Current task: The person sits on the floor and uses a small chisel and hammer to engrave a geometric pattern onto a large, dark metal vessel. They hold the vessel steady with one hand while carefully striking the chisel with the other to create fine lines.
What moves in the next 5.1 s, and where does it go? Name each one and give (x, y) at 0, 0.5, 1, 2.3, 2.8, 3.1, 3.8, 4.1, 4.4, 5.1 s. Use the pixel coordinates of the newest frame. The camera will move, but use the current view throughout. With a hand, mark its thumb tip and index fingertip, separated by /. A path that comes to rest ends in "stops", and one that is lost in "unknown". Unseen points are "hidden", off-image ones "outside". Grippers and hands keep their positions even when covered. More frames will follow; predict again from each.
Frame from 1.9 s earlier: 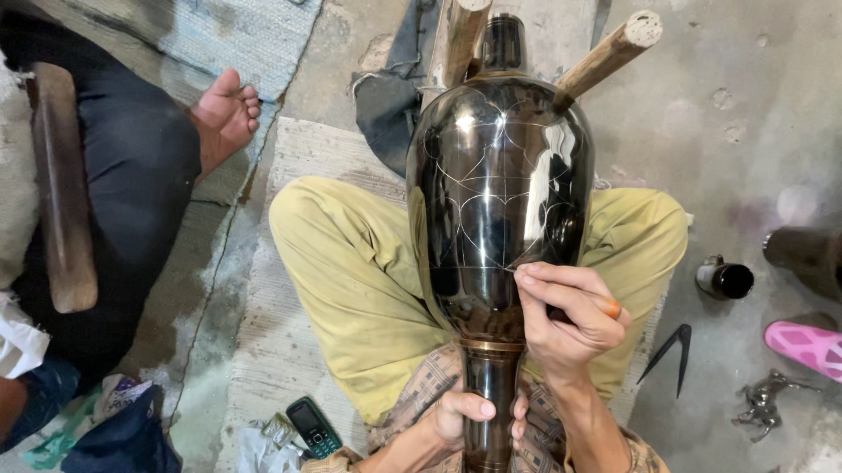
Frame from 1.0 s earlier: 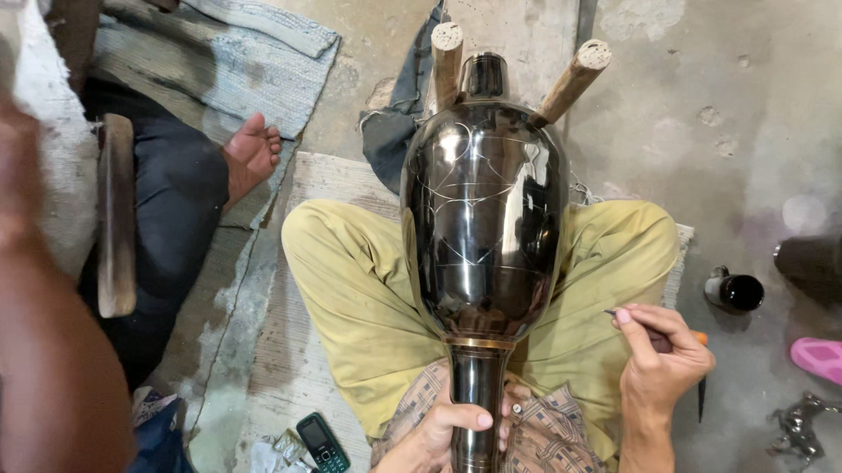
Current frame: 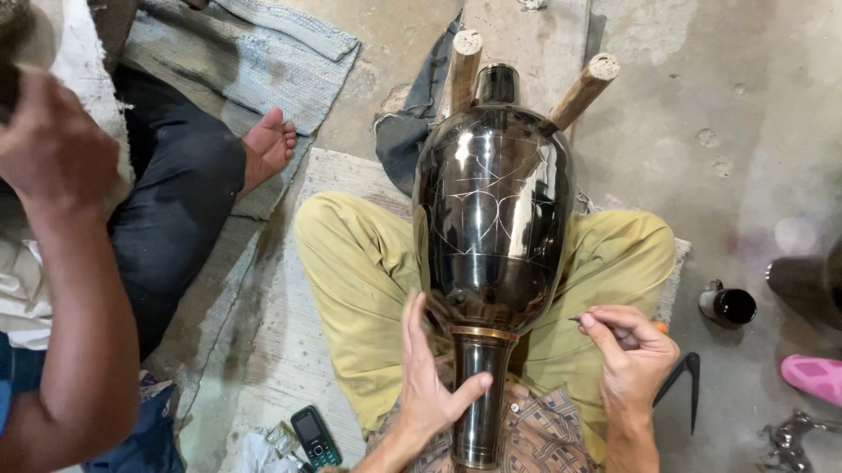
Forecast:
small orange-handled engraving tool: (621, 325) (619, 322) (613, 317) (602, 320) (599, 317) (588, 316) (583, 315) (583, 315) (581, 315) (574, 319)
left hand: (492, 375)/(416, 294) (502, 327)/(459, 249) (513, 359)/(496, 287) (503, 334)/(466, 259) (481, 369)/(414, 304) (487, 394)/(529, 382) (481, 393)/(514, 357) (484, 397)/(513, 359) (491, 400)/(505, 380) (487, 389)/(494, 365)
right hand: (588, 318)/(597, 311) (590, 316)/(599, 307) (586, 309)/(592, 300) (574, 315)/(577, 299) (573, 312)/(578, 285) (563, 308)/(572, 280) (558, 312)/(568, 279) (558, 313)/(568, 280) (560, 314)/(565, 284) (554, 317)/(561, 282)

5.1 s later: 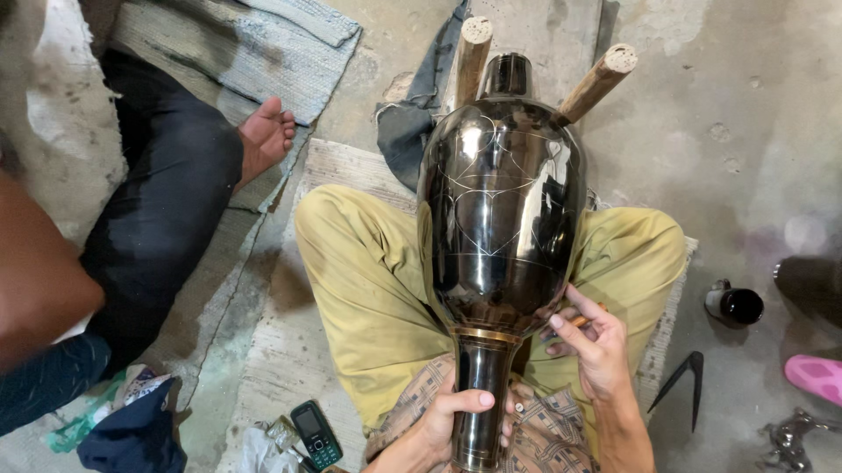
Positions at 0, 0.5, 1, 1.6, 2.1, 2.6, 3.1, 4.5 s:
small orange-handled engraving tool: (576, 322) (574, 325) (587, 327) (576, 289) (571, 274) (570, 270) (570, 272) (587, 258)
left hand: (489, 396)/(495, 371) (498, 405)/(497, 373) (496, 399)/(497, 374) (500, 406)/(499, 376) (502, 407)/(499, 376) (501, 404)/(496, 374) (501, 402)/(497, 370) (513, 401)/(507, 375)
right hand: (556, 321)/(563, 285) (558, 324)/(559, 291) (562, 327)/(574, 288) (535, 302)/(546, 255) (532, 269)/(545, 248) (530, 263)/(539, 252) (529, 265)/(536, 260) (542, 251)/(550, 245)

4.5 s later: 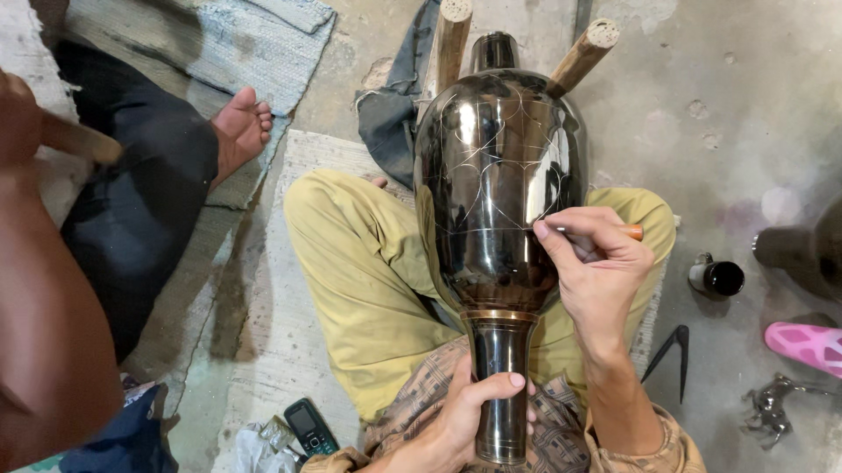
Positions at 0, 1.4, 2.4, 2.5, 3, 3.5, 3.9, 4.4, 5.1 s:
small orange-handled engraving tool: (587, 230) (586, 237) (583, 253) (584, 256) (583, 265) (581, 274) (582, 280) (578, 287) (577, 295)
right hand: (542, 226)/(550, 219) (539, 234)/(548, 229) (540, 253)/(545, 249) (539, 254)/(546, 250) (537, 261)/(545, 262) (537, 271)/(544, 272) (535, 276)/(542, 277) (530, 284)/(538, 286) (530, 290)/(536, 295)

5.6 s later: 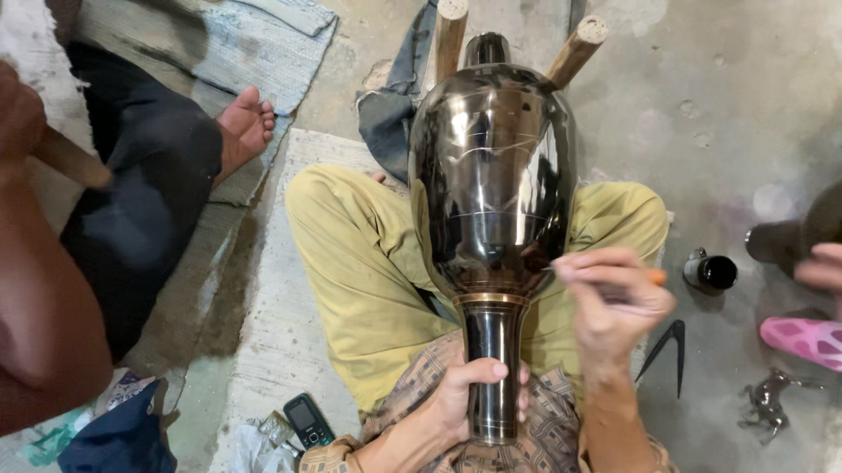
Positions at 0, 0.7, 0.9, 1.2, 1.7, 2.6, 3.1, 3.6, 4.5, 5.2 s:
small orange-handled engraving tool: (608, 273) (583, 236) (596, 230) (610, 232) (580, 224) (570, 212) (570, 216) (569, 222) (569, 236) (570, 242)
left hand: (503, 366)/(512, 350) (487, 352)/(526, 367) (488, 352)/(527, 367) (493, 352)/(530, 366) (491, 353)/(532, 372) (491, 350)/(528, 366) stops
right hand: (565, 267)/(575, 274) (542, 236)/(553, 230) (555, 228)/(565, 221) (566, 232)/(580, 224) (539, 224)/(548, 219) (526, 210)/(534, 207) (526, 214)/(534, 211) (525, 220)/(533, 219) (526, 234)/(534, 234) (526, 240)/(535, 237)

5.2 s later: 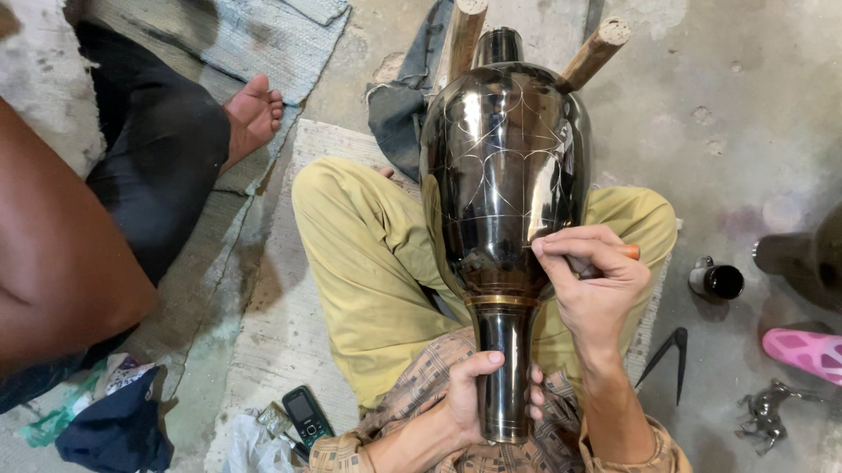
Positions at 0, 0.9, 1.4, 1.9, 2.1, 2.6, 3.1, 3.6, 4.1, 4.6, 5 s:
small orange-handled engraving tool: (583, 250) (581, 268) (578, 278) (577, 287) (576, 290) (625, 281) (589, 238) (587, 221) (586, 221) (585, 230) (585, 239)
left hand: (495, 352)/(532, 366) (495, 352)/(533, 370) (496, 350)/(532, 368) (495, 350)/(531, 366) (495, 351)/(531, 368) (509, 380)/(526, 361) (496, 373)/(535, 348) (497, 373)/(536, 349) (498, 370)/(537, 346) (498, 367)/(534, 353) (496, 366)/(534, 343)
right hand: (538, 246)/(547, 243) (537, 263)/(545, 264) (529, 274)/(541, 278) (530, 281)/(537, 286) (530, 285)/(538, 288) (585, 277)/(600, 277) (546, 238)/(556, 232) (546, 220)/(553, 214) (542, 220)/(550, 219) (539, 230)/(551, 228) (540, 241)/(550, 240)

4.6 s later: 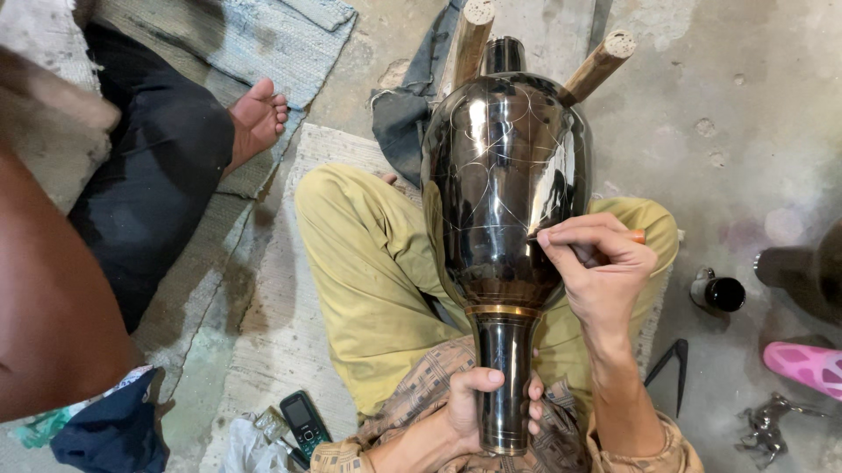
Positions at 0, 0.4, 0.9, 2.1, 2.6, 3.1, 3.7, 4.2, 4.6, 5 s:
small orange-handled engraving tool: (588, 238) (588, 247) (587, 265) (580, 294) (636, 268) (593, 235) (588, 229) stops
left hand: (498, 373)/(534, 359) (496, 372)/(534, 349) (497, 369)/(533, 362) (496, 366)/(534, 375) (489, 394)/(530, 353) (509, 385)/(525, 373) (501, 390)/(532, 353) (500, 388)/(534, 352) stops
right hand: (542, 237)/(554, 235) (543, 248)/(553, 247) (543, 262)/(551, 264) (532, 291)/(539, 299) (595, 261)/(614, 260) (551, 232)/(563, 228) (544, 227)/(553, 224) (545, 224)/(552, 224) (544, 227)/(553, 226) (543, 227)/(550, 232)

